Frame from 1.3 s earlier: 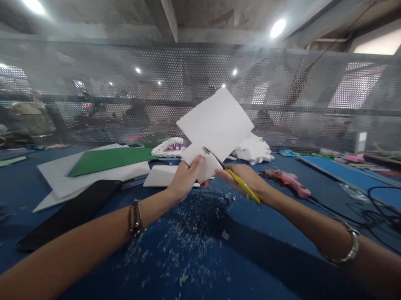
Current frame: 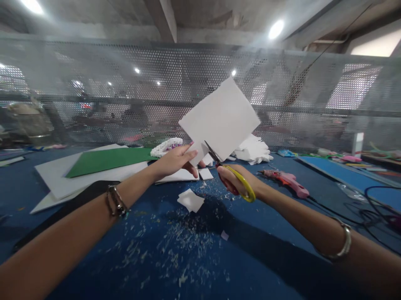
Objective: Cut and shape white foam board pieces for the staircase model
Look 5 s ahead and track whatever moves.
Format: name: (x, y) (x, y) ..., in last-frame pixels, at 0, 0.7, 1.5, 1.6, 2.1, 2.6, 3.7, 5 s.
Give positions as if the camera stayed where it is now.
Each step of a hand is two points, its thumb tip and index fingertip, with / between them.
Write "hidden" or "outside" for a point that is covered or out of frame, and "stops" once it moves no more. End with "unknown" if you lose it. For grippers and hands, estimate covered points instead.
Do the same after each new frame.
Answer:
yellow and red handled scissors: (229, 172) (227, 178) (228, 175) (228, 174) (227, 174) (227, 174) (223, 183) (221, 175)
large white foam sheet: (220, 122) (224, 124) (221, 127) (221, 125) (220, 127) (220, 131) (220, 130) (189, 154)
small white foam rectangle: hidden hidden hidden hidden hidden hidden (190, 166) (209, 187)
left hand: (203, 154)/(203, 158) (200, 157)/(197, 167) (196, 157)/(195, 165) (197, 158)/(196, 166) (197, 158)/(195, 171) (199, 162)/(196, 170) (190, 144)/(191, 157) (182, 162)/(182, 165)
right hand: (215, 168)/(227, 184) (213, 170)/(225, 187) (213, 169)/(223, 186) (214, 168)/(223, 186) (211, 171)/(228, 186) (213, 168)/(223, 186) (207, 179)/(225, 192) (205, 186)/(220, 182)

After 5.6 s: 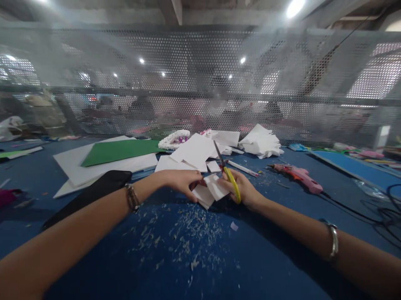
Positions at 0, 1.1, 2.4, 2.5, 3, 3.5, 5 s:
yellow and red handled scissors: (227, 173) (219, 176) (218, 179) (219, 178) (221, 181) (220, 177) (230, 165)
small white foam rectangle: (217, 187) (200, 182) (196, 161) (197, 162) (201, 170) (190, 154) (198, 165)
left hand: (196, 205)/(203, 194) (201, 189)/(202, 170) (196, 161)/(197, 165) (197, 163)/(199, 166) (202, 172)/(203, 176) (190, 153)/(194, 155) (199, 168)/(200, 165)
right hand: (214, 180)/(227, 181) (204, 184)/(211, 180) (213, 189)/(214, 192) (213, 189)/(210, 190) (209, 185)/(218, 194) (210, 187)/(212, 182) (219, 163)/(229, 181)

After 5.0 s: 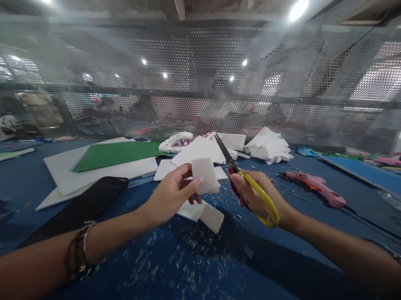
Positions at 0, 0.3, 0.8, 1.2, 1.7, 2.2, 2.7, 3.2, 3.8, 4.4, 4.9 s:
yellow and red handled scissors: (243, 177) (240, 177) (236, 187) (230, 203) (234, 201) (242, 178) (239, 179) (239, 180) (238, 180) (238, 180) (246, 193)
small rough-edged white foam piece: (212, 218) (212, 218) (212, 218) (212, 218) (212, 218) (212, 218) (212, 218) (212, 218) (204, 219) (189, 223) (189, 223)
small white foam rectangle: (190, 211) (190, 211) (190, 211) (190, 211) (190, 211) (190, 211) (188, 211) (186, 195) (186, 195) (186, 194) (190, 194)
small white foam rectangle: (205, 176) (197, 180) (199, 182) (204, 185) (207, 190) (206, 193) (192, 209) (162, 219) (164, 227) stops
left hand: (206, 180)/(206, 176) (203, 184)/(206, 180) (200, 179)/(204, 169) (206, 181)/(204, 185) (210, 186)/(212, 185) (208, 191)/(206, 184) (191, 221)/(199, 197) (191, 201)/(197, 179) (186, 219)/(204, 208) (170, 228)/(190, 197) (184, 200)/(188, 185)
right hand: (230, 174)/(242, 195) (228, 180)/(231, 191) (221, 191)/(229, 199) (213, 221)/(212, 205) (218, 207)/(223, 216) (229, 171)/(237, 195) (227, 173)/(236, 190) (227, 174)/(235, 190) (227, 175)/(236, 191) (227, 177)/(234, 192) (239, 195)/(253, 199)

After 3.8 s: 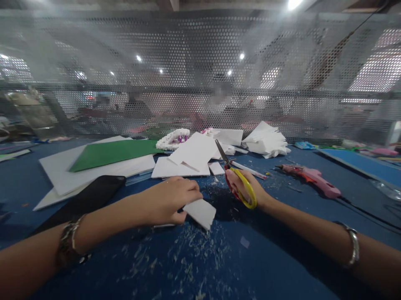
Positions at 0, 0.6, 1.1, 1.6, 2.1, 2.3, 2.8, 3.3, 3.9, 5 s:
yellow and red handled scissors: (234, 174) (234, 175) (243, 187) (248, 202) (247, 202) (248, 202) (247, 203) (249, 204) (271, 207) (271, 207)
small rough-edged white foam piece: (200, 213) (187, 218) (187, 218) (189, 216) (187, 217) (175, 190) (153, 217) (170, 224) (205, 202) (202, 208)
small white foam rectangle: (183, 191) (183, 190) (187, 190) (182, 206) (176, 193) (173, 188) (152, 214) (169, 222) (205, 201) (202, 206)
small white foam rectangle: (164, 225) (164, 225) (164, 225) (164, 225) (164, 225) (164, 225) (150, 228) (173, 241) (205, 207) (205, 212)
left hand: (184, 214)/(201, 203) (167, 223)/(188, 193) (181, 196)/(186, 181) (175, 219)/(185, 206) (176, 227)/(184, 210) (162, 200)/(172, 192) (133, 209)/(169, 210) (148, 236)/(175, 220) (195, 218)/(198, 194) (198, 220)/(204, 188)
right hand: (224, 170)/(233, 186) (224, 172)/(231, 186) (235, 189)/(250, 193) (250, 204)/(258, 206) (250, 205)/(258, 207) (250, 205)/(258, 208) (251, 204)/(256, 207) (254, 207)/(261, 210) (214, 220)/(199, 187) (210, 220)/(200, 193)

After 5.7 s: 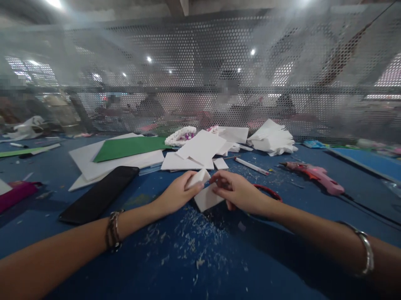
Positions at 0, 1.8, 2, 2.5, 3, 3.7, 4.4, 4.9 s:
large white foam sheet: (202, 148) hidden (208, 139) (219, 154) (206, 154) (208, 155) (213, 152) (214, 155)
small rough-edged white foam piece: (199, 179) (172, 181) stops
small white foam rectangle: (199, 179) (172, 182) stops
small white foam rectangle: (209, 197) (202, 199) (215, 163) (208, 181) (204, 190) (204, 190) (206, 185) (205, 192)
right hand: (213, 189)/(211, 186) (213, 198)/(205, 192) (223, 167)/(222, 162) (216, 181)/(214, 175) (213, 183)/(206, 180) (213, 187)/(205, 182) (214, 194)/(202, 183) (213, 199)/(201, 190)

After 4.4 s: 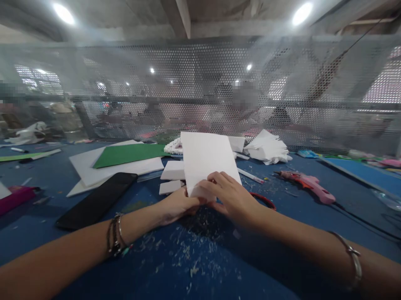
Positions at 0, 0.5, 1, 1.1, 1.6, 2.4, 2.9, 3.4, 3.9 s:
yellow and red handled scissors: (262, 201) (262, 201) (262, 201) (258, 201) (243, 202) (255, 202) (246, 227) stops
large white foam sheet: (209, 160) (210, 163) (206, 162) (204, 160) (195, 151) (187, 141) (187, 141) (195, 148) (200, 152)
small white foam rectangle: (202, 192) (201, 198) (201, 196) (201, 194) (198, 189) (190, 181) (201, 192) (204, 196) (206, 198)
left hand: (208, 201)/(204, 197) (209, 197)/(204, 203) (207, 190)/(201, 207) (206, 189)/(201, 206) (205, 187)/(207, 202) (196, 179)/(202, 192) (208, 191)/(214, 197) (211, 194)/(220, 201) (213, 198)/(218, 214)
right hand: (209, 200)/(199, 190) (209, 206)/(197, 197) (206, 208)/(199, 189) (210, 204)/(206, 182) (253, 212)/(254, 206) (244, 220)/(246, 208) (235, 263)/(223, 220) (231, 236)/(237, 237) (233, 234)/(240, 241)

